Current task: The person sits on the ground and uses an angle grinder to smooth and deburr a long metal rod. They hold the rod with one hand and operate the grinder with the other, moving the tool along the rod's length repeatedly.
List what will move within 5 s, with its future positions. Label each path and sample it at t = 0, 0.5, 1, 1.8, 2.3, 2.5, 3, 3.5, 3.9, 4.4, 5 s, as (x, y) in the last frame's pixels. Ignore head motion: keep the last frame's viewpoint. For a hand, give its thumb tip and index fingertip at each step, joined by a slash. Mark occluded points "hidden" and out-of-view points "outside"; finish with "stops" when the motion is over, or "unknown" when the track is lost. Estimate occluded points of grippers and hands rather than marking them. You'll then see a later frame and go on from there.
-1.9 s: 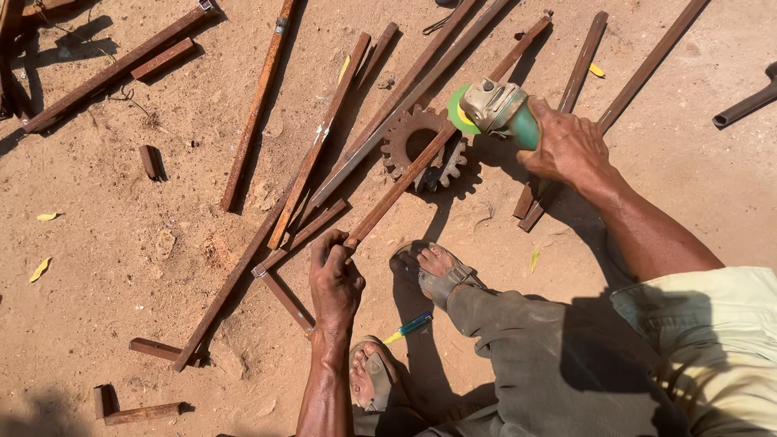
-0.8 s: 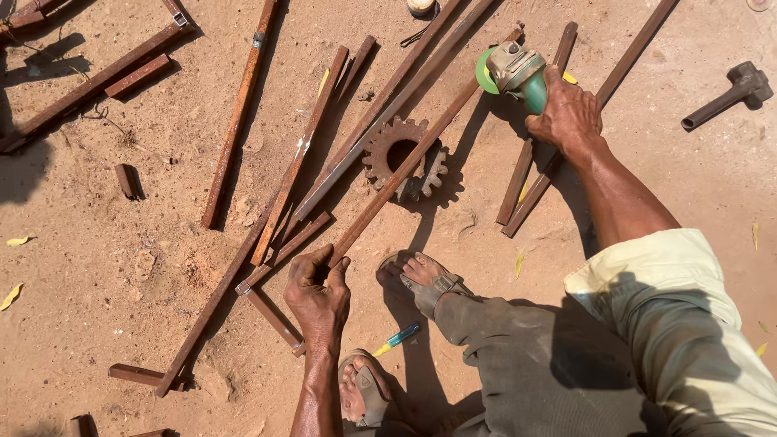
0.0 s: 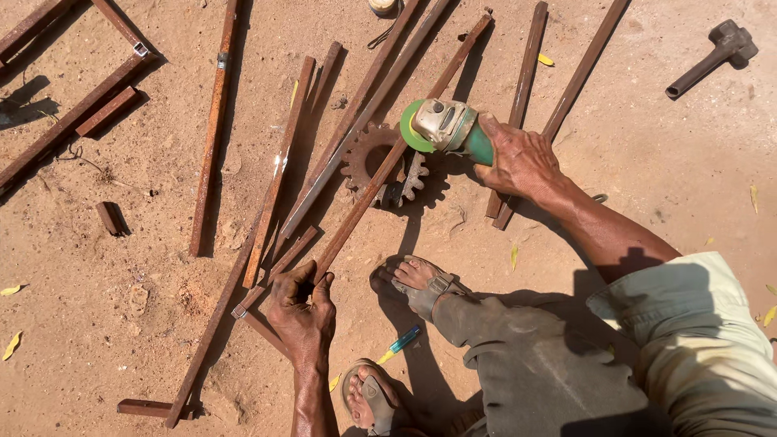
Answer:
green angle grinder: (450, 130) (507, 37) (461, 94) (390, 193) (391, 163) (415, 125) (382, 184) (393, 183) (405, 176) (395, 177) (440, 102)
long rusty square metal rod: (398, 149) (404, 141) (405, 133) (389, 127) (388, 116) (387, 121) (386, 115) (380, 119) (386, 115) (387, 115) (391, 126)
left hand: (324, 278)/(315, 268) (328, 273)/(317, 266) (335, 263)/(323, 254) (331, 245)/(330, 238) (329, 232)/(326, 226) (328, 237)/(325, 230) (331, 227)/(328, 221) (335, 219)/(335, 214) (341, 218)/(340, 214) (343, 221)/(341, 216) (346, 228)/(344, 222)
right hand: (479, 173)/(484, 121) (519, 85)/(529, 28) (489, 140)/(492, 83) (443, 234)/(427, 168) (443, 206)/(427, 137) (461, 175)/(450, 105) (445, 226)/(418, 157) (451, 222)/(424, 156) (462, 223)/(441, 153) (453, 218)/(425, 150) (489, 151)/(475, 80)

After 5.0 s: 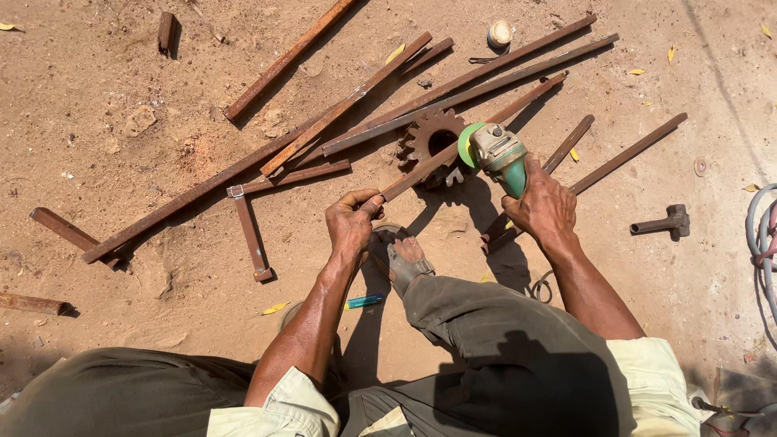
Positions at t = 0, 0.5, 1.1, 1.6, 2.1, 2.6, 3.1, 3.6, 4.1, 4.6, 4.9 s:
green angle grinder: (498, 152) (516, 144) (495, 161) (463, 172) (487, 162) (496, 153) (514, 135) (458, 170) (546, 126) (551, 152) (567, 173)
long rusty square metal rod: (459, 147) (464, 140) (458, 147) (470, 140) (475, 138) (452, 150) (457, 148) (466, 143) (452, 150) (466, 145) (467, 150)
left hand: (380, 198)/(378, 193) (376, 196)/(376, 193) (380, 198)/(379, 195) (386, 200)/(386, 196) (383, 202)/(385, 199) (353, 209)/(354, 207) (352, 207)/(351, 204) (349, 205)/(349, 203) (334, 210)/(333, 208) (350, 199)/(329, 165) (358, 208)/(357, 195)
right hand: (511, 203)/(528, 153) (517, 192)/(539, 151) (500, 210)/(525, 167) (485, 222)/(498, 168) (502, 216)/(519, 165) (507, 201)/(525, 155) (527, 182)/(542, 136) (480, 216)/(496, 166) (544, 171)/(568, 128) (527, 196)/(562, 170) (544, 215)/(587, 187)

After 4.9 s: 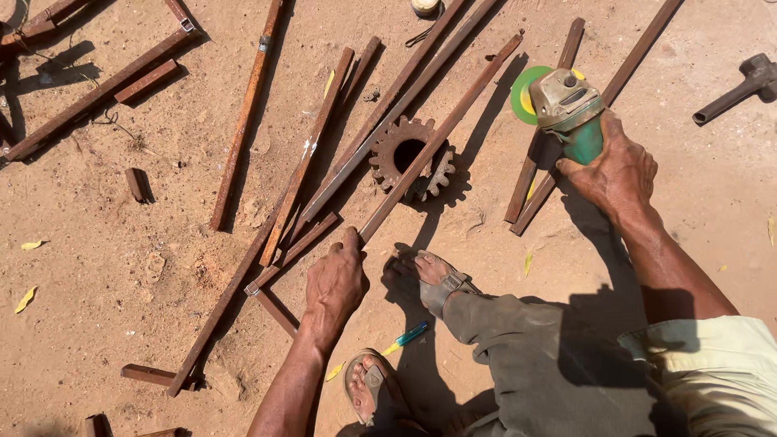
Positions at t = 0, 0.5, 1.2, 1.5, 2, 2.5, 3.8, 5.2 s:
green angle grinder: (563, 107) (521, 113) (487, 140) (491, 139) (494, 144) (520, 127) (500, 135) (433, 196)
long rusty square metal rod: (437, 141) (421, 181) (417, 183) (418, 185) (421, 191) (425, 190) (429, 177) (428, 162)
left hand: (354, 254)/(350, 240) (317, 304)/(317, 278) (305, 304)/(312, 274) (294, 299)/(306, 267) (319, 311)/(314, 279) (324, 315)/(320, 279) (345, 301)/(335, 268) (341, 269)/(341, 239)
right hand: (558, 167)/(597, 111) (545, 164)/(557, 109) (522, 185)/(526, 127) (520, 187)/(530, 131) (524, 194)/(530, 133) (541, 180)/(553, 117) (522, 187)/(532, 123) (481, 238)/(470, 178)

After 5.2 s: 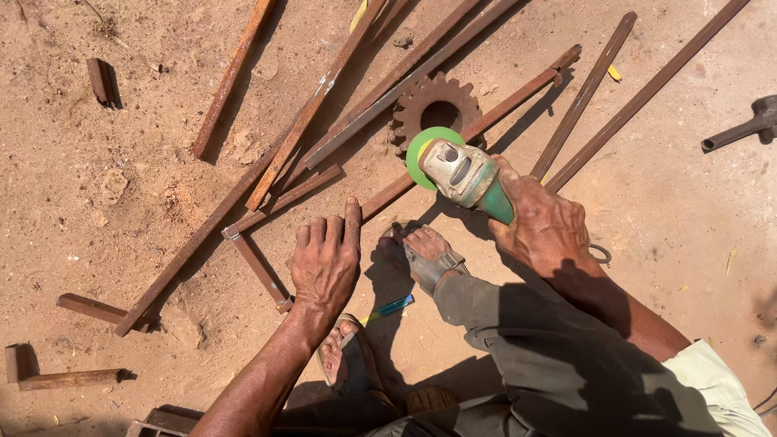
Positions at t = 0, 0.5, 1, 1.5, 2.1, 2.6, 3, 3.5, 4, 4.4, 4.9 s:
green angle grinder: (460, 172) (478, 165) (551, 102) (563, 93) (562, 107) (566, 104) (576, 85) (559, 91) (574, 89) (467, 149) (463, 151)
long rusty square metal rod: (464, 135) (462, 142) (452, 143) (447, 145) (449, 142) (440, 141) (443, 139) (440, 140) (447, 136) (451, 130) (463, 116)
left hand: (342, 232)/(349, 199) (335, 237)/(347, 201) (315, 245)/(330, 211) (312, 242)/(324, 212) (313, 240)/(324, 211) (301, 240)/(310, 210) (303, 234)/(310, 208) (302, 231)/(311, 205) (305, 233)/(311, 205) (328, 237)/(334, 201) (352, 227)/(351, 187)
right hand: (500, 227)/(507, 162) (509, 220)/(523, 156) (560, 162)/(593, 100) (569, 150)/(600, 87) (566, 169)/(600, 109) (570, 165)/(606, 100) (588, 148)/(616, 81) (580, 147)/(604, 81) (575, 154)/(611, 91) (501, 198)/(509, 137) (495, 204)/(503, 140)

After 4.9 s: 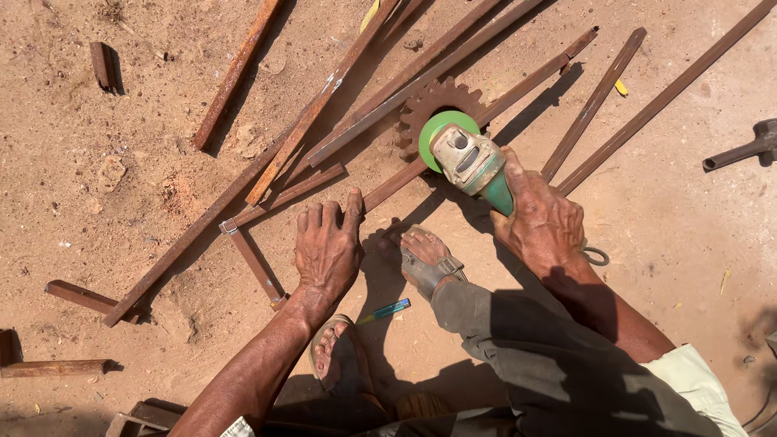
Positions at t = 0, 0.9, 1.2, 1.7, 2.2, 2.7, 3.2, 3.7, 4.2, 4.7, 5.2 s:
green angle grinder: (469, 159) (528, 133) (476, 170) (513, 130) (517, 133) (531, 122) (518, 102) (513, 104) (492, 118) (486, 142) (460, 167)
long rusty square metal rod: (471, 124) (467, 134) (471, 124) (462, 126) (460, 120) (468, 118) (476, 103) (477, 100) (499, 80) (508, 84) (503, 94)
left hand: (351, 231)/(353, 190) (356, 231)/(359, 193) (350, 241)/(350, 202) (349, 229)/(347, 208) (352, 232)/(346, 218) (355, 255)/(353, 201) (384, 215)/(384, 189) (391, 205)/(384, 191) (390, 202)/(378, 187) (388, 205)/(376, 187) (378, 217)/(373, 193)
right hand: (499, 215)/(510, 150) (529, 193)/(565, 128) (499, 230)/(519, 168) (530, 188)/(560, 129) (520, 189)/(556, 132) (535, 178)/(563, 116) (535, 163)/(552, 92) (534, 169)/(549, 95) (521, 173)/(531, 104) (513, 198)/(524, 130) (495, 219)/(502, 156)

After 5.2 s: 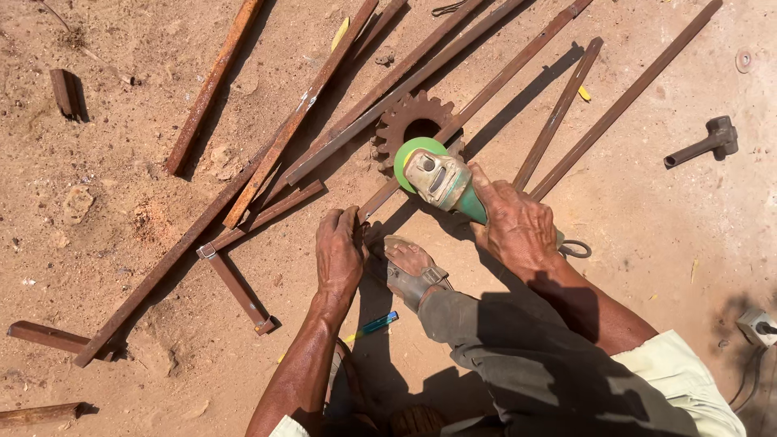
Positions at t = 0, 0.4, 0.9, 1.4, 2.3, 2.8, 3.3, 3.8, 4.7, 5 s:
green angle grinder: (438, 178) (616, 136) (444, 232) (449, 210) (462, 159) (472, 144) (492, 116) (507, 99) (467, 172) (514, 110)
long rusty square metal rod: (475, 106) (429, 122) (412, 165) (414, 166) (416, 165) (417, 160) (413, 164) (413, 163) (413, 172) (413, 169)
left hand: (360, 231)/(354, 208) (385, 311)/(368, 266) (317, 335)/(320, 321) (318, 340)/(314, 315) (316, 337)/(313, 320) (315, 332)/(313, 315) (311, 332)/(311, 318) (312, 332)/(311, 319) (297, 327)/(299, 303) (292, 326)/(298, 300)
right hand: (476, 227)/(478, 165) (578, 188)/(638, 155) (469, 279)/(477, 220) (467, 257)/(482, 204) (466, 213)/(495, 155) (471, 200)/(508, 147) (484, 174)/(526, 126) (492, 161)/(532, 112) (480, 226)/(509, 179) (507, 168)/(544, 116)

